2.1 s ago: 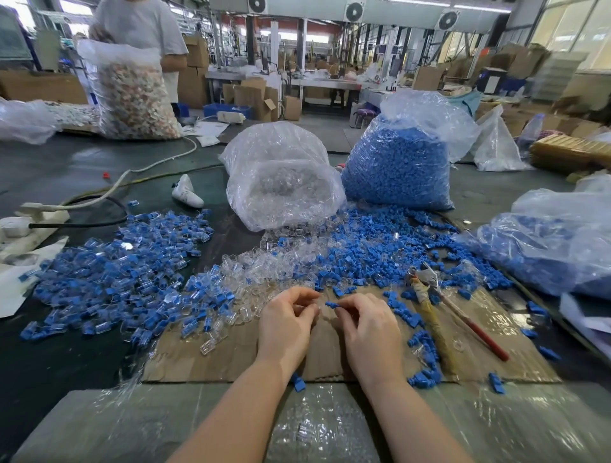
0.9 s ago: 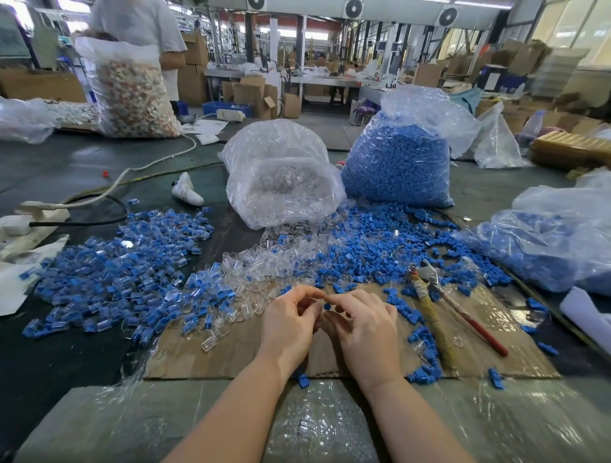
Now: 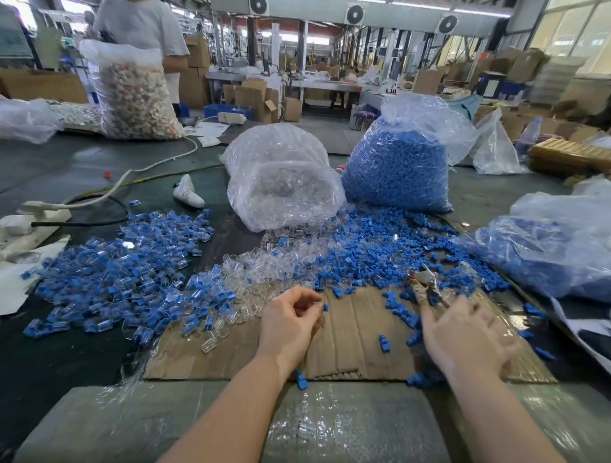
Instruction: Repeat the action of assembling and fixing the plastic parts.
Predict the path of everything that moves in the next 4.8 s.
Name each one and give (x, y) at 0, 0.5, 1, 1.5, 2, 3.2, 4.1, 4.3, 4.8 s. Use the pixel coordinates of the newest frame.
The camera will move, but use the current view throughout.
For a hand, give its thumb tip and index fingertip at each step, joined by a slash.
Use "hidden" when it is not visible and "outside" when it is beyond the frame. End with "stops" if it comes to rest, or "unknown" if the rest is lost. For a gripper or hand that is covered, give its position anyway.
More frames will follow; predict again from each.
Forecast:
pliers with red and yellow handles: (432, 298) (432, 295) (339, 304) (336, 309) (337, 310) (415, 293) (426, 302) stops
small blue plastic part: (325, 307) (323, 302) (305, 277) (299, 280) (299, 281) hidden hidden hidden hidden
left hand: (319, 305)/(326, 299) (316, 301)/(321, 296) (300, 281)/(300, 276) (293, 279)/(293, 275) (291, 279)/(292, 273) (237, 274)/(243, 260) (314, 296)/(318, 287) stops
right hand: (426, 302)/(462, 300) (427, 301)/(452, 309) (342, 315)/(348, 327) (346, 337)/(340, 329) (342, 332)/(333, 329) (402, 302)/(427, 288) (372, 290)/(369, 270) (350, 289)/(345, 272) (332, 291)/(331, 279)

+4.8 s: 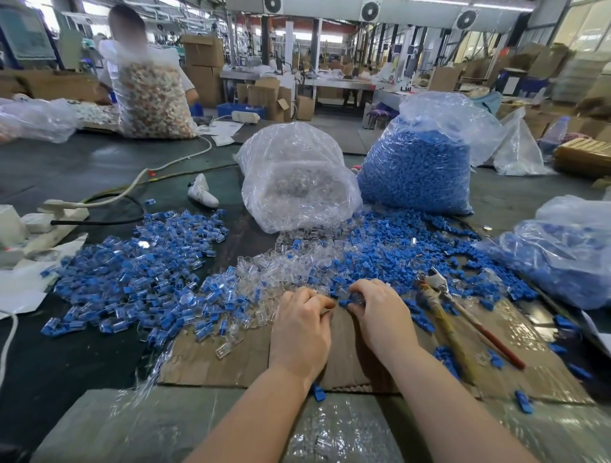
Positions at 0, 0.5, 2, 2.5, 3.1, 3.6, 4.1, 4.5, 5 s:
small blue plastic part: (355, 298) (342, 316) (346, 333) (346, 333) (346, 333) (359, 318) (351, 316) (352, 322) (353, 323)
left hand: (332, 303)/(335, 292) (339, 314)/(344, 293) (340, 313)/(342, 297) (335, 305)/(335, 299) (332, 306)/(336, 297) (330, 304)/(333, 290) (333, 311)/(340, 306) (335, 314)/(343, 310) (334, 313)/(346, 309)
right hand: (348, 297)/(347, 284) (344, 319)/(337, 302) (341, 307)/(339, 306) (336, 309)/(337, 307) (366, 310)/(359, 307) (356, 311)/(347, 305) (348, 313)/(349, 319) (342, 320)/(349, 330) (339, 325)/(341, 314)

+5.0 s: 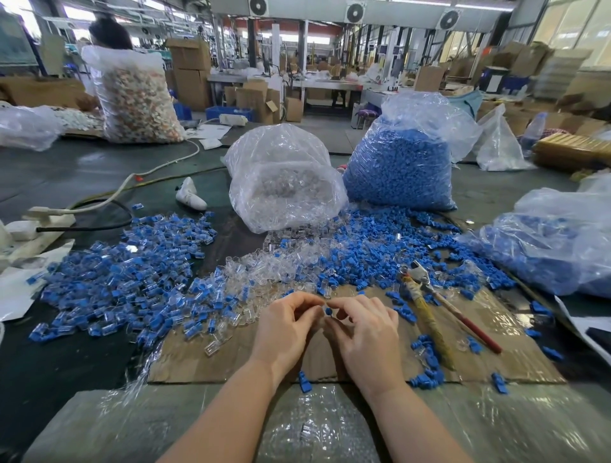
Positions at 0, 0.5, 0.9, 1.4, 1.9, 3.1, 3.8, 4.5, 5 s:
pliers with red and yellow handles: (432, 305) (432, 305) (432, 305) (425, 296) (397, 288) (353, 313) (370, 299) (420, 301) (427, 305)
left hand: (320, 307)/(330, 303) (324, 311)/(328, 301) (323, 311)/(327, 304) (322, 308)/(325, 302) (316, 293)/(316, 288) (305, 282)/(307, 277) (285, 280)/(288, 277) (284, 287)/(286, 273) (326, 303)/(331, 297)
right hand: (325, 319)/(326, 308) (328, 319)/(333, 319) (326, 322)/(332, 326) (415, 304)/(456, 293) (391, 291)/(403, 305) (365, 346)/(357, 334) (363, 332)/(356, 294) (405, 308)/(435, 282) (360, 297)/(361, 297)

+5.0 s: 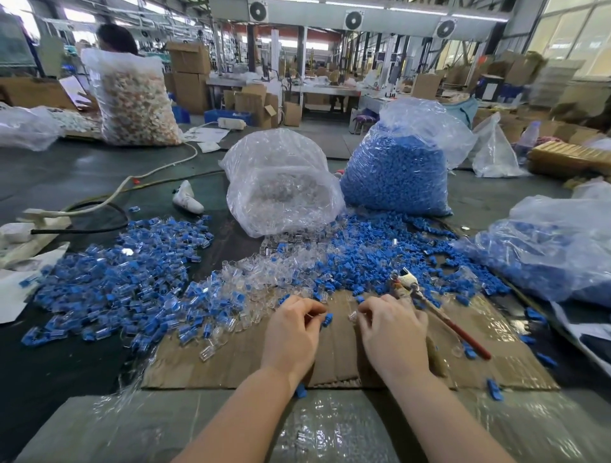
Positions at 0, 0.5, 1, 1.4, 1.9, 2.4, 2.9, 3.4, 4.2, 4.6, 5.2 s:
pliers with red and yellow handles: (425, 307) (425, 307) (425, 307) (425, 307) (425, 307) (425, 307) (425, 307) (425, 307) (415, 300) (417, 304) (344, 319)
small blue plastic part: (327, 320) (327, 320) (330, 317) (333, 315) (330, 317) (323, 315) (323, 317) (323, 318) (321, 313) (316, 303) (307, 291)
left hand: (322, 309)/(327, 302) (325, 306)/(334, 288) (317, 304)/(320, 302) (320, 314)/(319, 291) (318, 309)/(324, 300) (315, 311)/(322, 305) (316, 313)/(324, 308) (318, 313)/(328, 307) (316, 313)/(323, 305) (310, 306)/(315, 297) (301, 294)/(304, 286)
right hand: (356, 302)/(357, 303) (338, 302)/(334, 302) (324, 302)/(323, 302) (322, 313)/(328, 308) (334, 316)/(328, 308) (325, 316)/(328, 324) (318, 319)/(324, 319) (321, 318)/(319, 307) (406, 303)/(441, 297) (414, 309)/(437, 309) (343, 322)/(356, 340)

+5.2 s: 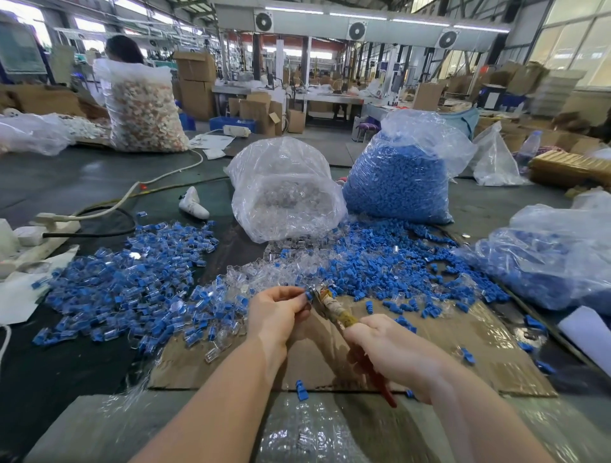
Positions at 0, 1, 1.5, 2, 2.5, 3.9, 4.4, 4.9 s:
pliers with red and yellow handles: (346, 323) (343, 326) (343, 327) (353, 324) (418, 311) (427, 317) stops
left hand: (304, 299)/(306, 291) (301, 302)/(303, 294) (304, 305)/(306, 296) (301, 298)/(303, 291) (235, 288)/(243, 278) (336, 313)/(334, 293) (333, 313)/(331, 285) (327, 312)/(332, 302)
right hand: (345, 326)/(356, 344) (342, 330)/(343, 349) (328, 330)/(341, 351) (347, 331)/(340, 335) (406, 316)/(425, 295) (359, 306)/(346, 308) (350, 313)/(343, 306) (350, 316)/(342, 311)

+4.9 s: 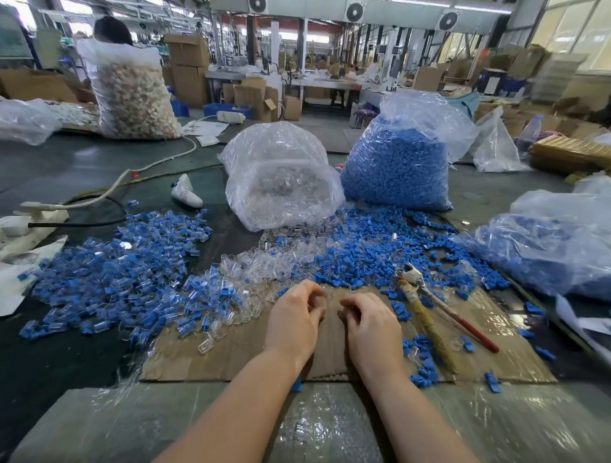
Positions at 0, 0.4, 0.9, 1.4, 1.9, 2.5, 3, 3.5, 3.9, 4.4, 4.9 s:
pliers with red and yellow handles: (427, 305) (427, 305) (427, 305) (427, 305) (427, 305) (427, 305) (427, 305) (427, 305) (427, 305) (422, 304) (338, 305)
small blue plastic part: hidden hidden (337, 311) (329, 308) (328, 310) (326, 309) (324, 309) (324, 310) (319, 305) (314, 295) (304, 285)
left hand: (324, 301)/(329, 291) (326, 303)/(330, 297) (321, 307)/(327, 305) (318, 304)/(323, 304) (323, 312)/(325, 304) (321, 310)/(326, 303) (321, 307)/(323, 305) (321, 309)/(325, 304) (315, 304)/(318, 300) (308, 298)/(310, 292) (301, 288)/(302, 285)
right hand: (347, 305)/(340, 300) (349, 307)/(340, 297) (346, 312)/(337, 306) (333, 309)/(331, 305) (332, 313)/(329, 308) (328, 311)/(329, 316) (324, 313)/(326, 315) (319, 316)/(319, 303) (344, 304)/(347, 285) (416, 313)/(452, 300) (340, 310)/(355, 330)

